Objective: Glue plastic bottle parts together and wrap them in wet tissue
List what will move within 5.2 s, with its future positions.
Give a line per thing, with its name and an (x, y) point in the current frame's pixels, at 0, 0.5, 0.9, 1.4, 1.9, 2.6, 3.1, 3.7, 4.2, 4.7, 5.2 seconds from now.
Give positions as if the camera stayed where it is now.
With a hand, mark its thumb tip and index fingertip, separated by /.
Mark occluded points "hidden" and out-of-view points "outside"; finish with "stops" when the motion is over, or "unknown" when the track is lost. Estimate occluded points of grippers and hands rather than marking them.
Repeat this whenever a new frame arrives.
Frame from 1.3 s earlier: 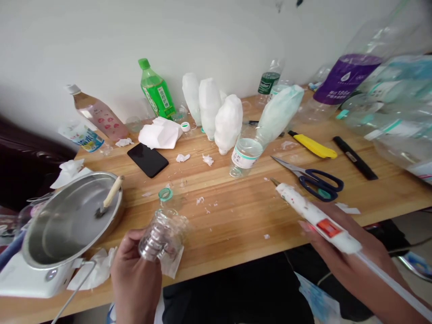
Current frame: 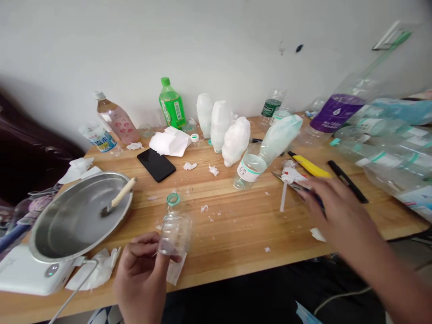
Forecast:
clear ribbed plastic bottle section: (175, 235) (205, 253) (234, 222) (228, 197) (219, 201) (218, 206) (214, 212) (217, 217) stops
cut clear bottle top with green neck ring: (175, 203) (175, 203) (175, 203) (188, 201) (191, 202) (195, 205) (191, 210) stops
left hand: (169, 239)/(157, 253) (195, 259)/(188, 267) (174, 222)/(166, 207) (181, 203)/(180, 192) (187, 210)/(182, 195) (192, 212)/(189, 195) (199, 220)/(194, 196) (202, 228)/(198, 201) (204, 228)/(199, 202) (202, 224)/(196, 199) (204, 225)/(195, 201)
right hand: (296, 200)/(291, 192) (208, 291)/(195, 235) (234, 238)/(240, 214) (231, 209)/(234, 184) (222, 215)/(224, 188) (223, 222)/(219, 196) (219, 227)/(214, 202) (222, 234)/(215, 210) (222, 234)/(221, 207) (222, 228)/(215, 213) (220, 229)/(214, 215)

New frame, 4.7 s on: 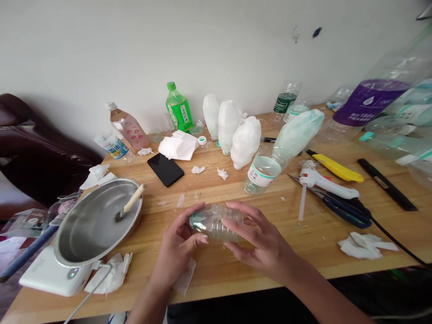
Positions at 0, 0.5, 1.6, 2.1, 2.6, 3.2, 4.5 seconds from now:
left hand: (210, 235)/(203, 206) (212, 235)/(203, 208) (209, 234)/(202, 209) (209, 233)/(203, 210) (213, 239)/(204, 210) (196, 218)/(201, 214) (191, 214)/(198, 217)
right hand: (232, 239)/(224, 224) (230, 240)/(223, 226) (231, 241)/(224, 228) (230, 242)/(224, 230) (229, 247)/(222, 229) (227, 244)/(221, 232) (225, 245)/(219, 233)

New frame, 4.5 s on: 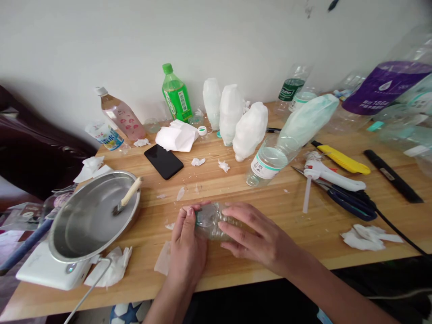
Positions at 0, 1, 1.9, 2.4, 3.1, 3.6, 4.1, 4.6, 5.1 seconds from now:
clear ribbed plastic bottle section: (227, 222) (233, 223) (228, 229) (229, 225) (234, 218) (232, 217) (234, 217) (236, 222) (235, 224)
cut clear bottle top with green neck ring: (205, 220) (204, 223) (201, 225) (202, 223) (209, 220) (208, 218) (206, 219) (211, 223) (211, 227)
left hand: (192, 208)/(199, 210) (198, 223)/(196, 219) (198, 216)/(204, 211) (202, 219)/(205, 211) (205, 219)/(209, 210) (199, 217)/(206, 208) (203, 224)/(205, 208) (213, 225)/(211, 211) (242, 248)/(212, 207)
right hand: (228, 239)/(222, 228) (225, 242)/(232, 211) (224, 250)/(221, 227) (226, 242)/(222, 215) (232, 228)/(225, 205) (227, 226)/(223, 203) (228, 225)/(226, 204) (232, 225)/(226, 210) (238, 212)/(230, 208)

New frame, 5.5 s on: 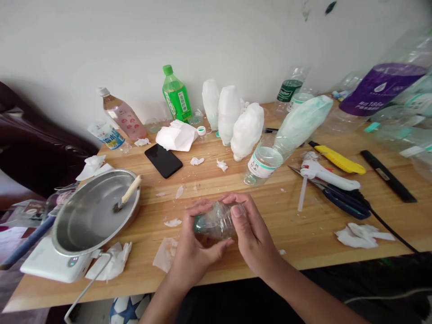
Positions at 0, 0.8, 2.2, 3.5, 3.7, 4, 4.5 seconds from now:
cut clear bottle top with green neck ring: (206, 222) (207, 222) (208, 222) (204, 222) (205, 220) (207, 220) (205, 212)
left hand: (230, 238)/(210, 209) (225, 232)/(210, 208) (228, 233)/(210, 206) (225, 233)/(207, 208) (225, 229)/(208, 206) (230, 236)/(208, 204) (213, 223)/(193, 205)
right hand: (234, 206)/(225, 204) (226, 230)/(226, 205) (227, 217)/(226, 204) (228, 236)/(219, 207) (225, 230)/(219, 206) (225, 227)/(221, 204) (223, 225)/(221, 201)

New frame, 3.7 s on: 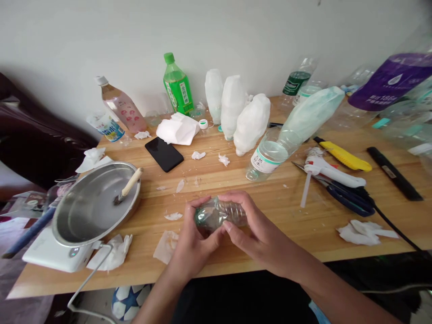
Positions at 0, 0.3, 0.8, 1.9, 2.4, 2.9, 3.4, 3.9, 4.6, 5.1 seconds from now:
clear ribbed plastic bottle section: (232, 213) (233, 213) (232, 207) stops
left hand: (226, 223)/(209, 200) (231, 231)/(209, 198) (215, 217)/(194, 199) (224, 225)/(210, 195) (223, 225)/(211, 196) (222, 224)/(209, 196) (217, 221)/(211, 195) (215, 216)/(208, 195) (215, 211)/(204, 189) (213, 213)/(206, 192)
right hand: (227, 224)/(221, 200) (227, 221)/(223, 198) (225, 219)/(223, 195) (224, 218)/(220, 195) (223, 223)/(220, 196) (221, 220)/(220, 195) (221, 219)/(221, 193) (223, 212)/(219, 195) (223, 205)/(220, 194) (224, 210)/(220, 198)

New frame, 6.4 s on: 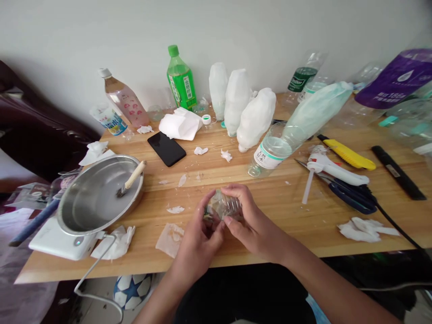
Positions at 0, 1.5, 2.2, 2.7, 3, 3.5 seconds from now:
clear ribbed plastic bottle section: (230, 206) (228, 207) (224, 198) stops
cut clear bottle top with green neck ring: (213, 209) (209, 208) (203, 202) (210, 199) (211, 200) (207, 200)
left hand: (225, 218)/(214, 192) (224, 223)/(214, 191) (212, 209)/(204, 184) (210, 212)/(206, 185) (211, 212)/(209, 186) (208, 207)/(205, 183)
right hand: (227, 216)/(223, 192) (227, 221)/(219, 193) (224, 209)/(229, 190) (222, 207)/(223, 209) (221, 209)/(222, 212) (220, 203)/(219, 203)

